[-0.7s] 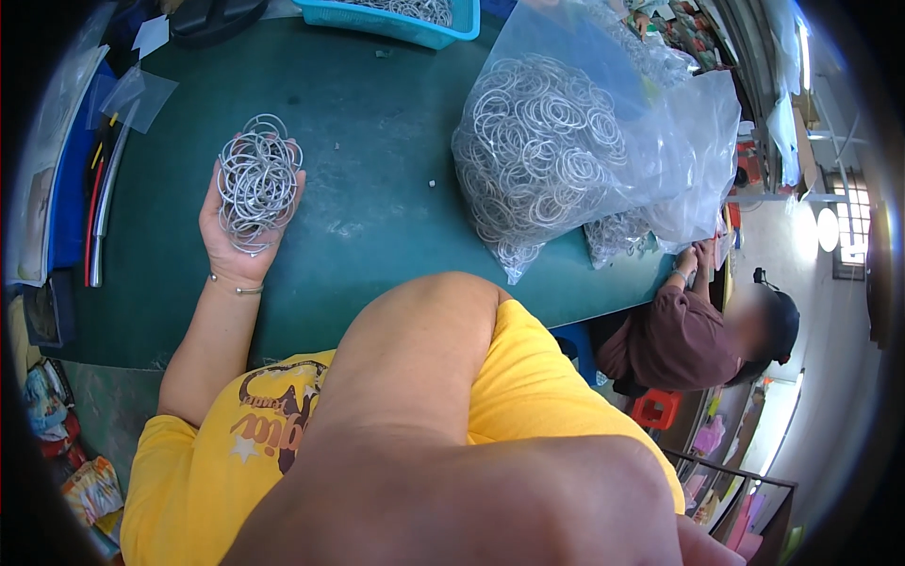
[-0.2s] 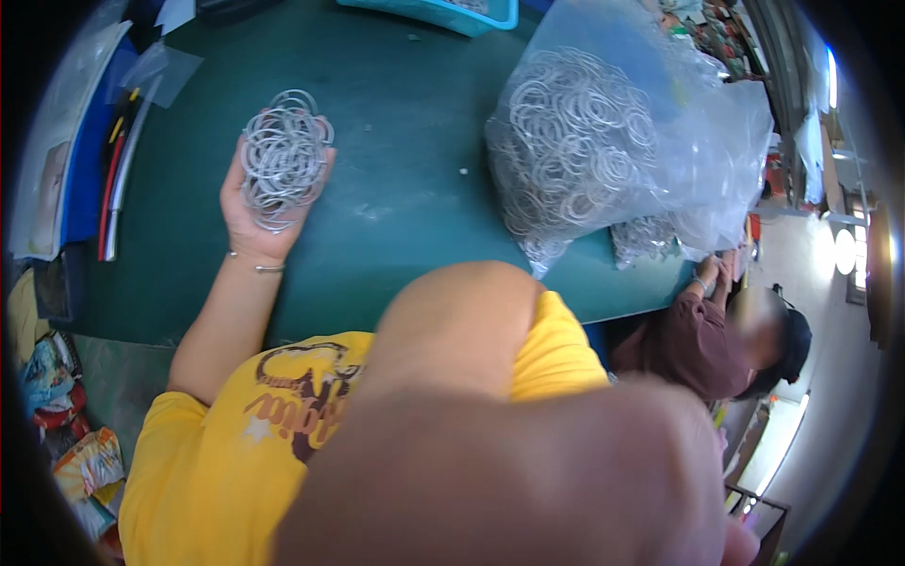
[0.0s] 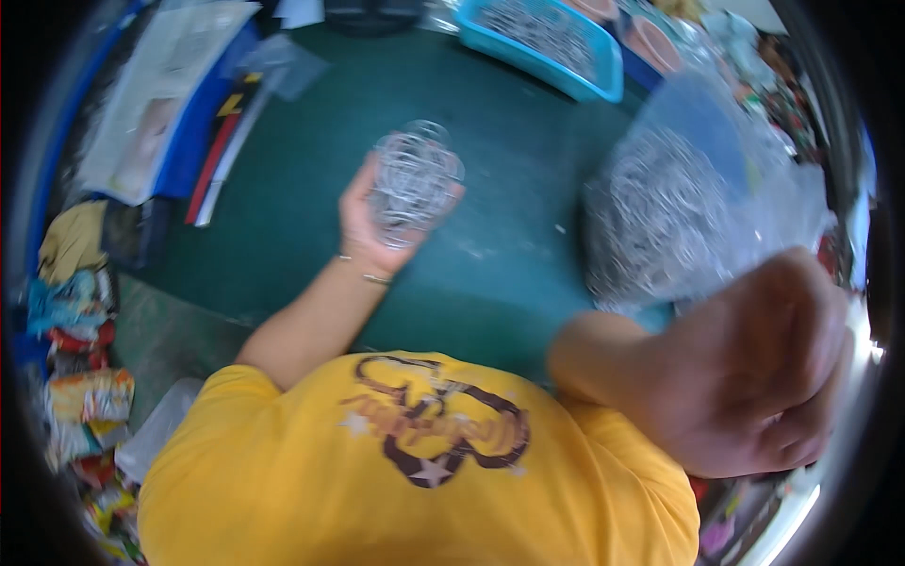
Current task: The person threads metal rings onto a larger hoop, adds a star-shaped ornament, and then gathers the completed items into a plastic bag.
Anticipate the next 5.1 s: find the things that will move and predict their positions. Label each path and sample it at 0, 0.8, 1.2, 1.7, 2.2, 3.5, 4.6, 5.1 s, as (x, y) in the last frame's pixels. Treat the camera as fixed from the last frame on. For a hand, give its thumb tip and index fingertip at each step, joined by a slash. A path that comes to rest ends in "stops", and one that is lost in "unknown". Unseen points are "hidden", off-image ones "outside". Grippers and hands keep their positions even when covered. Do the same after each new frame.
bunch of silver metal hoops: (416, 183) (386, 188) (350, 220) (321, 233) (300, 245) (296, 259) (318, 323) (281, 217)
large clear plastic bag of metal hoops: (670, 202) (670, 202) (670, 202) (670, 202) (670, 202) (670, 202) (670, 202) (668, 264)
left hand: (374, 148)/(406, 138) (346, 156)/(381, 140) (309, 187)/(339, 169) (274, 207)/(300, 186) (258, 220)/(278, 193) (257, 232)/(286, 206) (269, 313)/(294, 277) (243, 190)/(264, 165)

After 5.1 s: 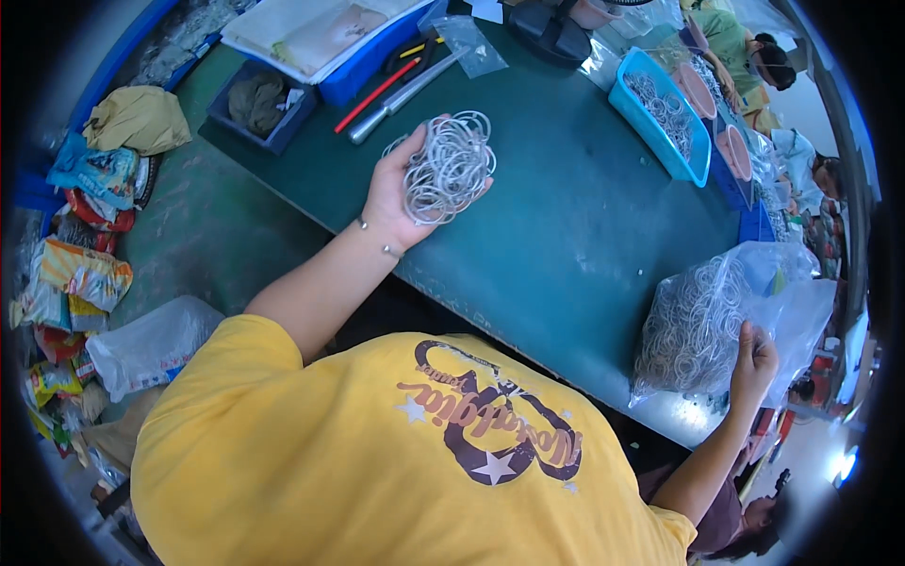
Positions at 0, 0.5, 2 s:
bunch of silver metal hoops: (448, 168) (498, 144) hidden
large clear plastic bag of metal hoops: (711, 323) (727, 220) hidden
left hand: (424, 127)/(452, 117) (494, 152)/(499, 110) (36, 183)/(47, 174)
right hand: (748, 324)/(745, 348) (791, 289)/(776, 321) unknown

